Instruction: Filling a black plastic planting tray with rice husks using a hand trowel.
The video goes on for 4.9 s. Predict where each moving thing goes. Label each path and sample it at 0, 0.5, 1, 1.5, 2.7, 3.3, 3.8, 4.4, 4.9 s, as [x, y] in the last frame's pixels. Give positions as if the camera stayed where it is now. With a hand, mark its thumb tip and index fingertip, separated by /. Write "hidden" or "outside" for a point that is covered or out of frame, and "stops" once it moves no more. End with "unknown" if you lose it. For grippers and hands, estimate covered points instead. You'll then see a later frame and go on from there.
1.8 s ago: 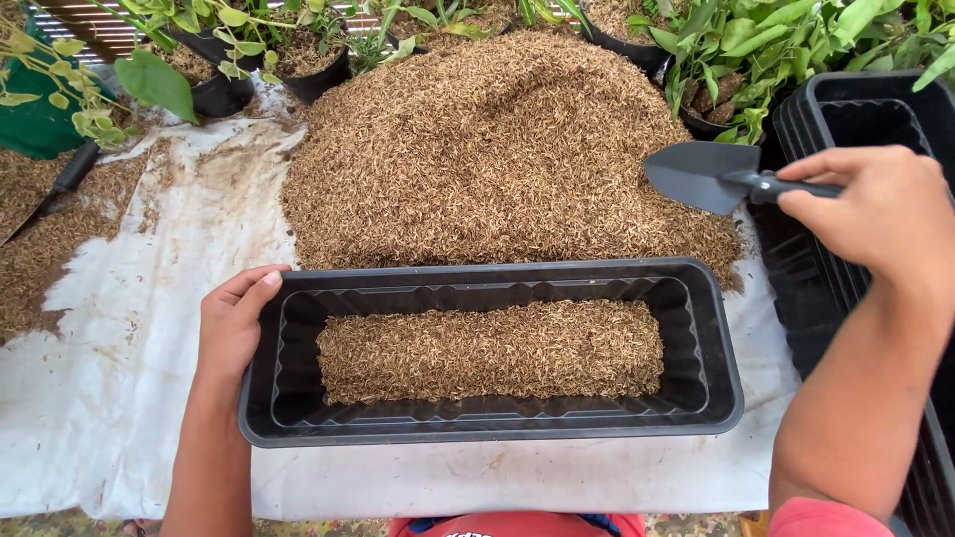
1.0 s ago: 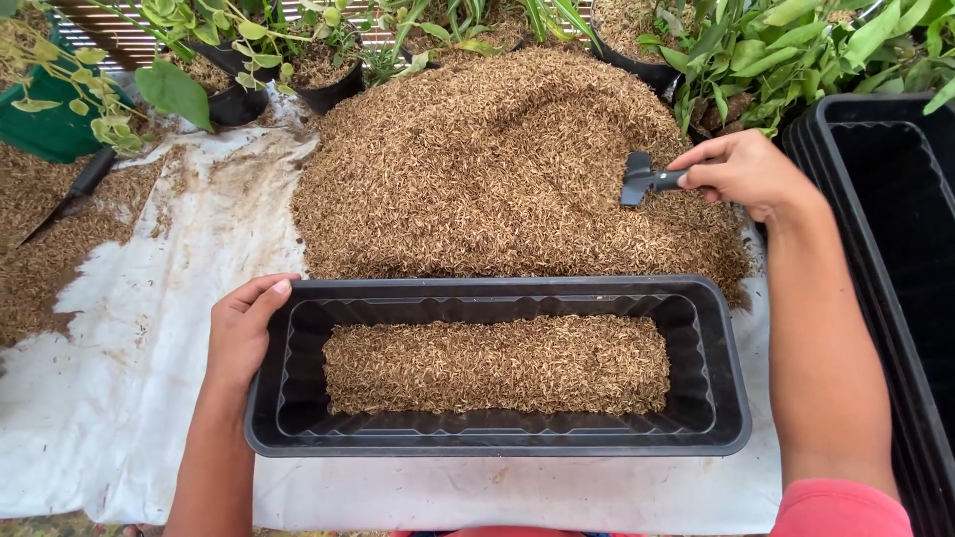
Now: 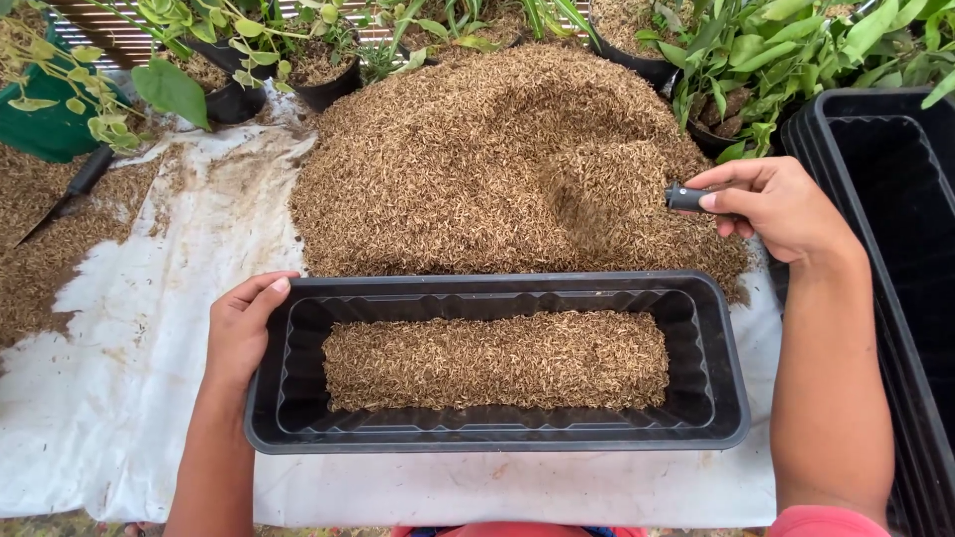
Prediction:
black hand trowel: [660, 195] [602, 309] [602, 323] [793, 250] [675, 217] [679, 206] [647, 213] [548, 325] [598, 284]
right hand: [704, 200]/[688, 188] [660, 321]/[637, 303] [657, 345]/[636, 319] [810, 298]/[823, 257] [695, 234]/[691, 218] [711, 222]/[702, 205] [680, 233]/[668, 211] [600, 331]/[569, 313] [660, 313]/[643, 269]

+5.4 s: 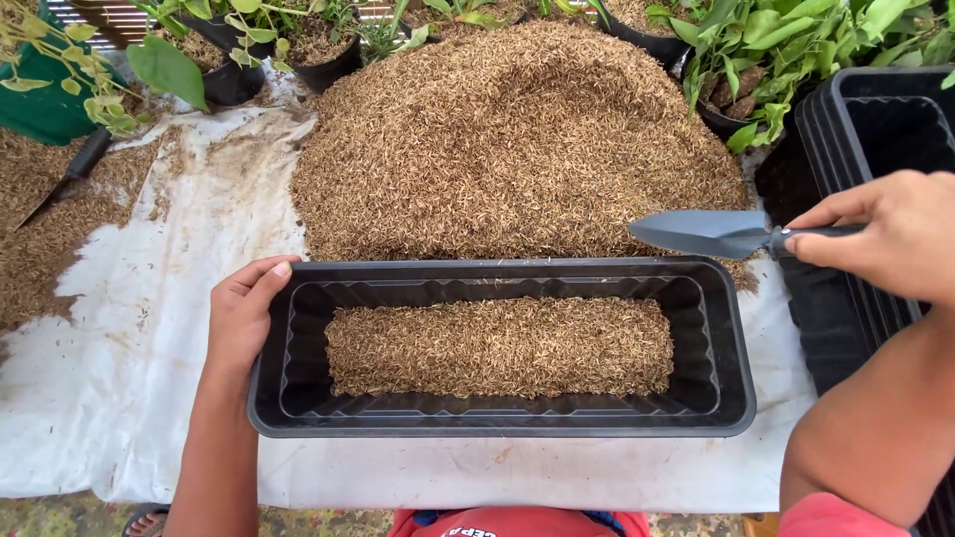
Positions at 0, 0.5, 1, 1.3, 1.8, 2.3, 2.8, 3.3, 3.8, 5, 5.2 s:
black hand trowel: [749, 234] [666, 223] [615, 189] [608, 184] [612, 179] [557, 193] [459, 320] [480, 284] [713, 170] [630, 162] [627, 158]
right hand: [789, 239]/[797, 236] [690, 216]/[691, 224] [643, 185]/[637, 186] [629, 195]/[622, 176] [651, 185]/[643, 176] [597, 205]/[583, 191] [504, 321]/[480, 313] [543, 294]/[518, 274] [748, 179]/[757, 164] [649, 171]/[644, 161] [654, 170]/[650, 156]

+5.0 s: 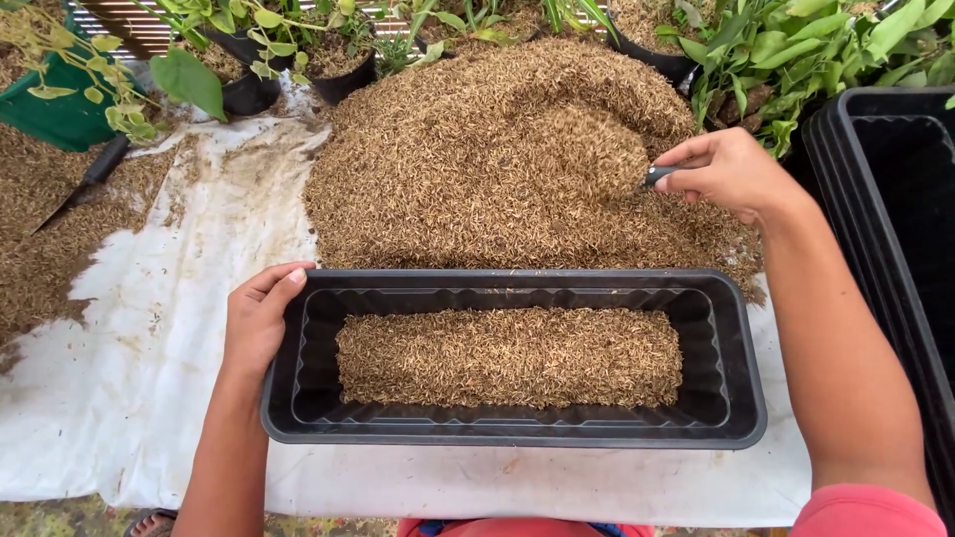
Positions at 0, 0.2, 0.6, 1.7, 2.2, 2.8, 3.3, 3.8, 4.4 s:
black hand trowel: [642, 175] [639, 171] [569, 201] [569, 250] [646, 215] [626, 192] [532, 227] [452, 299] [679, 185]
right hand: [661, 184]/[655, 174] [666, 183]/[662, 170] [601, 220]/[591, 205] [619, 257]/[614, 233] [682, 214]/[676, 213] [665, 195]/[660, 190] [590, 247]/[575, 212] [506, 306]/[481, 294] [713, 203]/[706, 189]

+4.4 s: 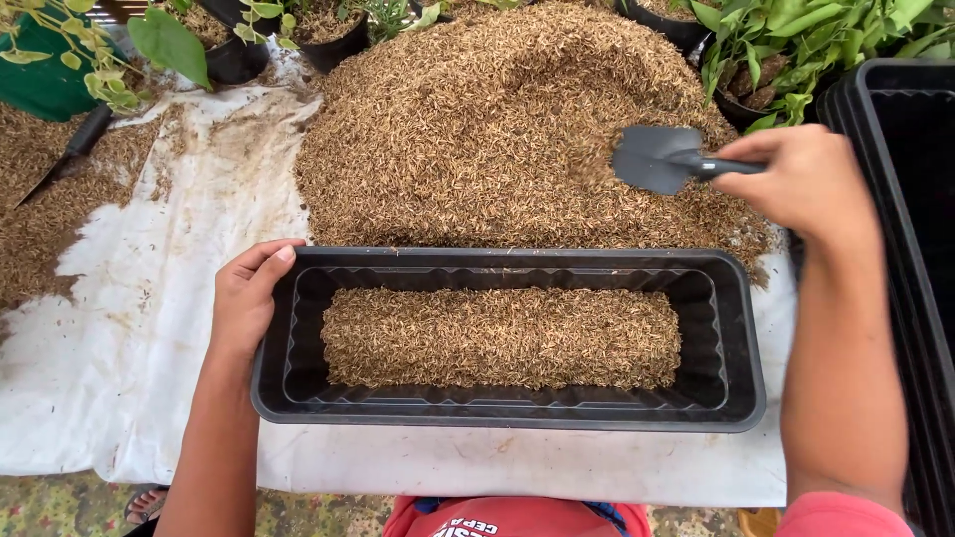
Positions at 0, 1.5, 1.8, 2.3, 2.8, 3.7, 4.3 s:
black hand trowel: [686, 161] [768, 263] [838, 200] [817, 116] [498, 290] [455, 299] [436, 315]
black rectangular planting tray: [504, 339] [504, 339] [506, 337] [549, 341] [630, 343] stops
left hand: [293, 250]/[305, 244] [295, 251]/[304, 245] [293, 251]/[303, 244] [336, 258]/[343, 251] [407, 260]/[416, 250] [421, 245]/[420, 273] [417, 245]/[411, 278]
right hand: [722, 180]/[714, 165] [805, 299]/[824, 257] [779, 246]/[771, 224] [839, 95]/[810, 101] [507, 298]/[489, 300] [462, 301]/[457, 310] [452, 311]/[436, 317]

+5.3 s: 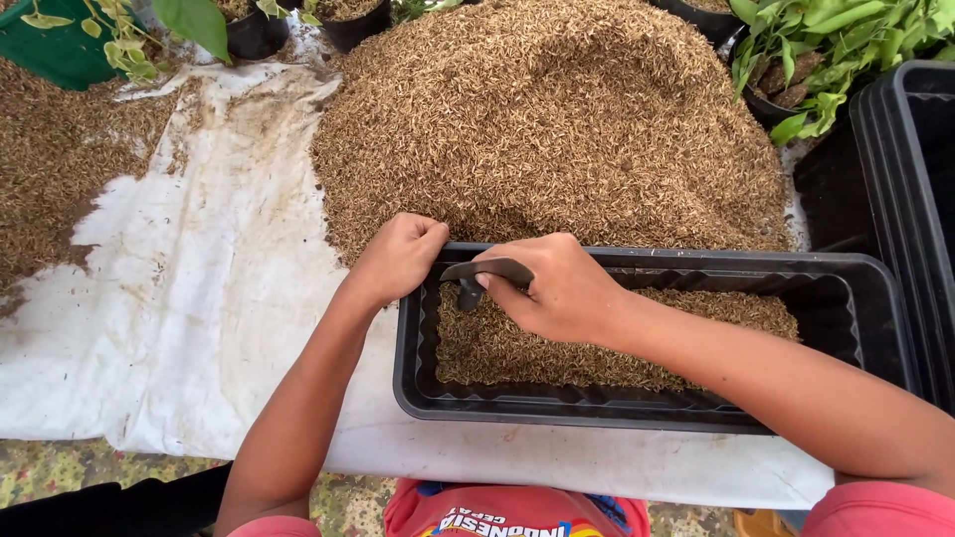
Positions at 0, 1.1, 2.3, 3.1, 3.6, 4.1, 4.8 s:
black hand trowel: [477, 277] [476, 353] [457, 286] [455, 323] [523, 274] [507, 297] [507, 287]
right hand: [486, 277]/[477, 283] [486, 347]/[469, 356] [464, 282]/[452, 284] [463, 318]/[446, 326] [535, 272]/[523, 280] [522, 297]/[502, 298] [518, 292]/[498, 293]

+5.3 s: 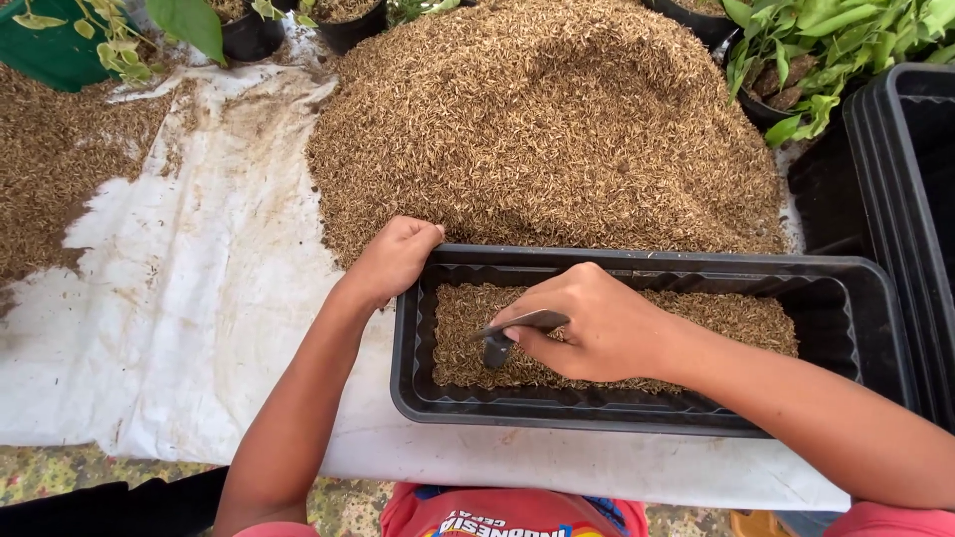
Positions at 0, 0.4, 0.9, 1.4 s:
black hand trowel: [507, 331] [494, 361] [485, 333] [487, 301]
right hand: [512, 331]/[496, 334] [501, 357]/[484, 362] [495, 332]/[476, 332] [500, 299]/[481, 300]

